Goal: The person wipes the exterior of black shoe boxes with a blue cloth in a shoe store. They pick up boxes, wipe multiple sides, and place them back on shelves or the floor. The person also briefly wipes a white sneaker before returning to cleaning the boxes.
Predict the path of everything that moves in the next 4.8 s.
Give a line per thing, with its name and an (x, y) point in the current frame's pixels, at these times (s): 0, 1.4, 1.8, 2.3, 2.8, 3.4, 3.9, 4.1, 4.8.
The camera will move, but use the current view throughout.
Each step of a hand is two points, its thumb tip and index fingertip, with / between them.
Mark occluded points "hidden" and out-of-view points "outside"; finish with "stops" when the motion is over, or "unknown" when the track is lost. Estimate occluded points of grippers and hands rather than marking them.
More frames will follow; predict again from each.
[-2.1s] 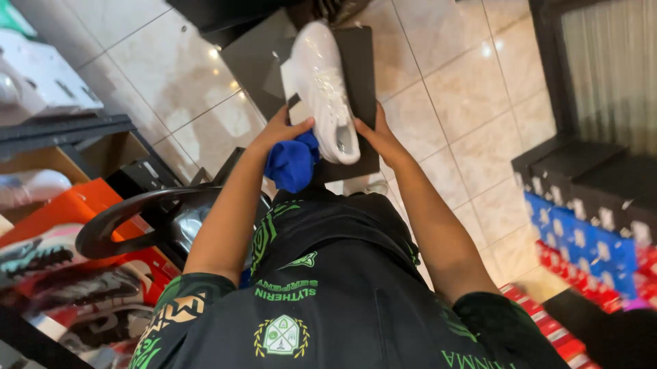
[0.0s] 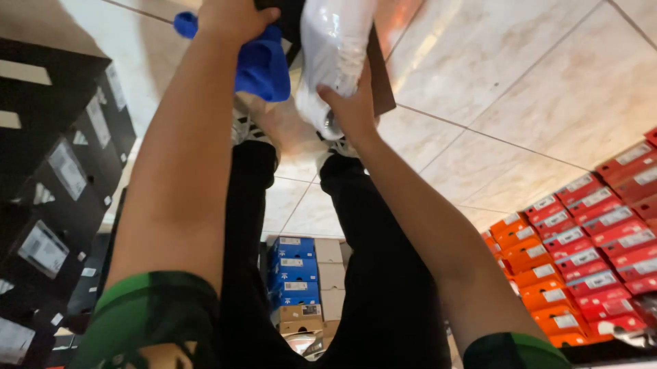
blue cloth: (257, 64) (286, 347) outside outside outside outside outside outside outside
white sneaker: (334, 56) (349, 67) stops
black shoe box with white stripes: (339, 56) (346, 33) stops
left hand: (276, 14)/(251, 2) outside/(252, 357) outside outside outside outside/(12, 351) outside outside outside
right hand: (321, 89)/(362, 54) outside/(292, 291) outside outside outside outside outside outside outside

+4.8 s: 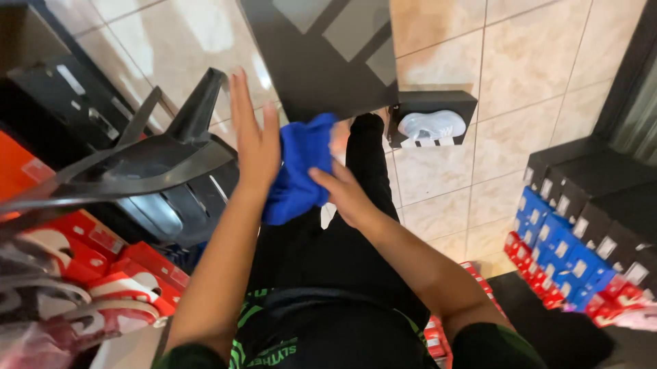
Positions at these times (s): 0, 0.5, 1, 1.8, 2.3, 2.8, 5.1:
blue cloth: (300, 167) (252, 56) (252, 59) (301, 190) (300, 189) (273, 136) (377, 135)
black shoe box with grey stripes: (326, 41) (321, 33) (327, 39) (321, 141) (285, 148) (246, 155) (328, 112)
left hand: (277, 118)/(253, 86) (269, 81)/(256, 57) (270, 77)/(263, 65) (306, 205)/(257, 173) (234, 180)/(218, 175) (282, 174)/(236, 136) unknown
right hand: (313, 170)/(309, 153) (341, 62)/(385, 12) (340, 59)/(386, 9) (358, 189)/(358, 195) (293, 178)/(296, 161) (260, 145)/(242, 109) (380, 103)/(374, 76)

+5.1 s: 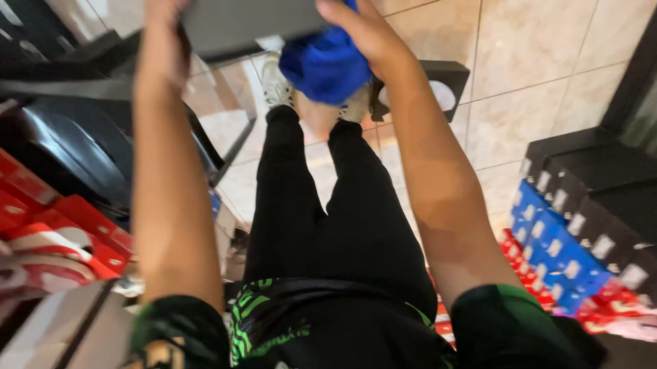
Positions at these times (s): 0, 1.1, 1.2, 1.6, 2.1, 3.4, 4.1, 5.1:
blue cloth: (323, 64) (395, 255) (403, 257) (469, 222) (519, 160) (573, 163) (502, 252) (335, 158)
black shoe box with grey stripes: (251, 18) (493, 215) (502, 220) (570, 197) (565, 126) (594, 125) stops
right hand: (320, 11)/outside (419, 242)/(420, 223) (423, 245)/(427, 226) (496, 217)/(491, 207) (538, 156)/(532, 148) (575, 169)/(571, 165) (501, 274)/(531, 234) (325, 180)/(365, 131)

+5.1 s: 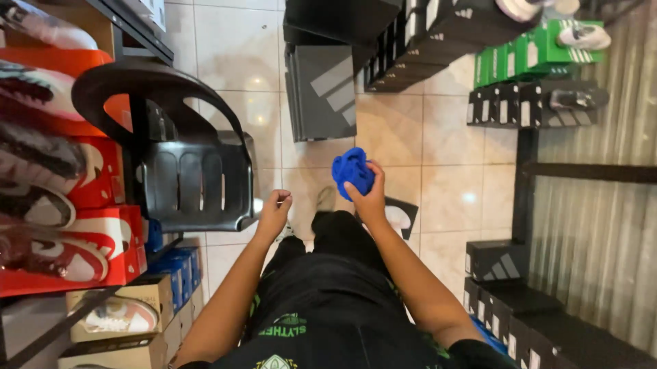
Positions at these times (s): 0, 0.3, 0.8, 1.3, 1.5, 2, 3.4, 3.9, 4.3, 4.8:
blue cloth: (352, 172) (347, 107) (323, 87) (291, 59) (314, 67) (356, 123) (304, 99) (293, 134) (348, 123) (311, 105)
black shoe box with grey stripes: (325, 92) (325, 92) (325, 92) (325, 92) (325, 92) (325, 92) (325, 92) (325, 92) (324, 92) (320, 68)
left hand: (289, 195)/(288, 191) (301, 135)/(302, 120) (311, 109)/(298, 95) (313, 104)/(298, 99) (310, 109)/(296, 100) (307, 104)/(292, 97) (295, 104)/(296, 97) (296, 155)/(298, 157) (332, 125)/(329, 125) (297, 89)/(299, 91)
right hand: (345, 182)/(368, 162) (337, 120)/(362, 94) (319, 106)/(322, 81) (294, 60)/(301, 56) (319, 102)/(309, 72) (356, 120)/(359, 123) (325, 122)/(343, 92) (324, 121)/(343, 93) (359, 114)/(360, 112) (307, 134)/(312, 116)

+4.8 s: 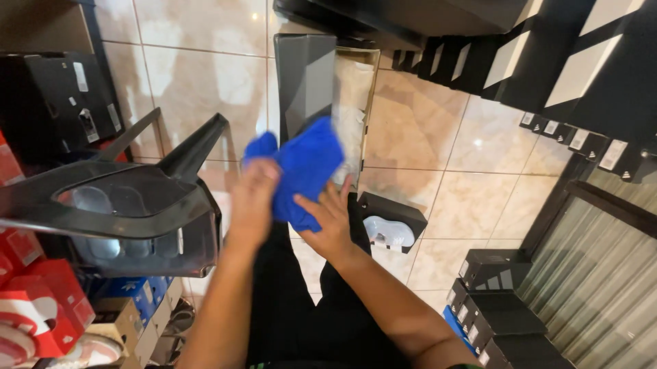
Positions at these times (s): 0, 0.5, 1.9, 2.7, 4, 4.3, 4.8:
blue cloth: (300, 169) (308, 153) (381, 199) (359, 174) outside outside outside
black shoe box with grey stripes: (320, 118) (302, 120) (300, 124) (319, 124) outside outside outside
left hand: (274, 167)/(278, 162) (259, 114)/(228, 79) (250, 128)/(247, 95) (295, 122)/(278, 116) outside outside outside/(486, 362)
right hand: (289, 221)/(299, 195) (262, 145)/(261, 140) (370, 206)/(371, 187) (349, 193)/(360, 188) outside outside outside

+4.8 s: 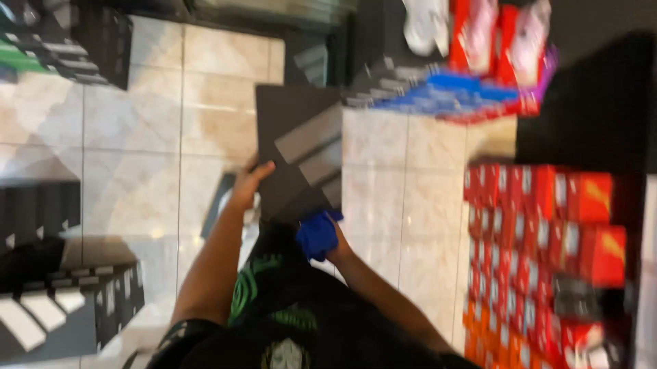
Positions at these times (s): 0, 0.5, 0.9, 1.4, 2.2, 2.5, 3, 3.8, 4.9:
blue cloth: (318, 235) (314, 133) (319, 113) (324, 114) (304, 46) (266, 121) (240, 286) (97, 362) outside
black shoe box with grey stripes: (300, 154) (306, 75) (309, 64) (318, 69) (307, 60) stops
left hand: (276, 166)/(264, 155) (289, 84)/(277, 78) (293, 71)/(286, 68) (297, 79)/(289, 74) (290, 39)/(284, 34) (264, 120)/(247, 109) (229, 298)/(215, 285) outside (83, 335)/(79, 339)
right hand: (323, 217)/(307, 220) (306, 119)/(317, 123) (323, 102)/(321, 105) (325, 106)/(321, 109) (321, 66)/(326, 42) (289, 142)/(287, 121) (260, 292)/(241, 271) (110, 366)/(101, 348) outside

